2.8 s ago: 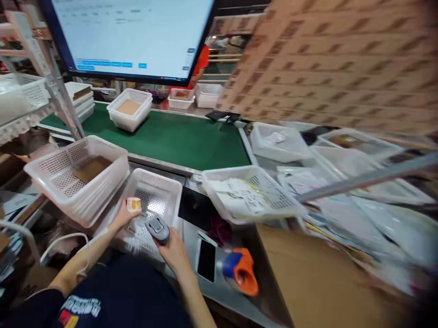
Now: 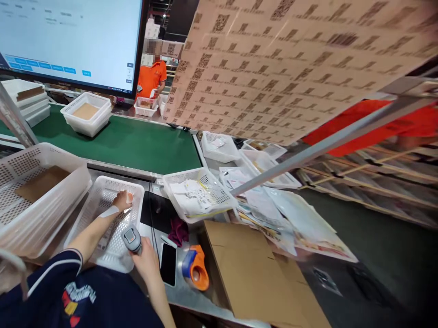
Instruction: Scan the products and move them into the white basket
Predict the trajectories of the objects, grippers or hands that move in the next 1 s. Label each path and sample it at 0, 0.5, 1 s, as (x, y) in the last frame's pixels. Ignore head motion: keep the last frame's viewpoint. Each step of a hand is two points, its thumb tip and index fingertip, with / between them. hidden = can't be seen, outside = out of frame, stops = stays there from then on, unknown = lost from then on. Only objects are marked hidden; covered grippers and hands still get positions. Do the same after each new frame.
gray handheld barcode scanner: (132, 240) (133, 226) (123, 235)
small orange and white product box: (129, 198) (110, 205) (94, 210)
left hand: (131, 204)/(128, 193) (106, 215)/(107, 201) (92, 211)/(99, 213)
right hand: (133, 250)/(133, 244) (131, 235)/(132, 229) (127, 249)/(124, 239)

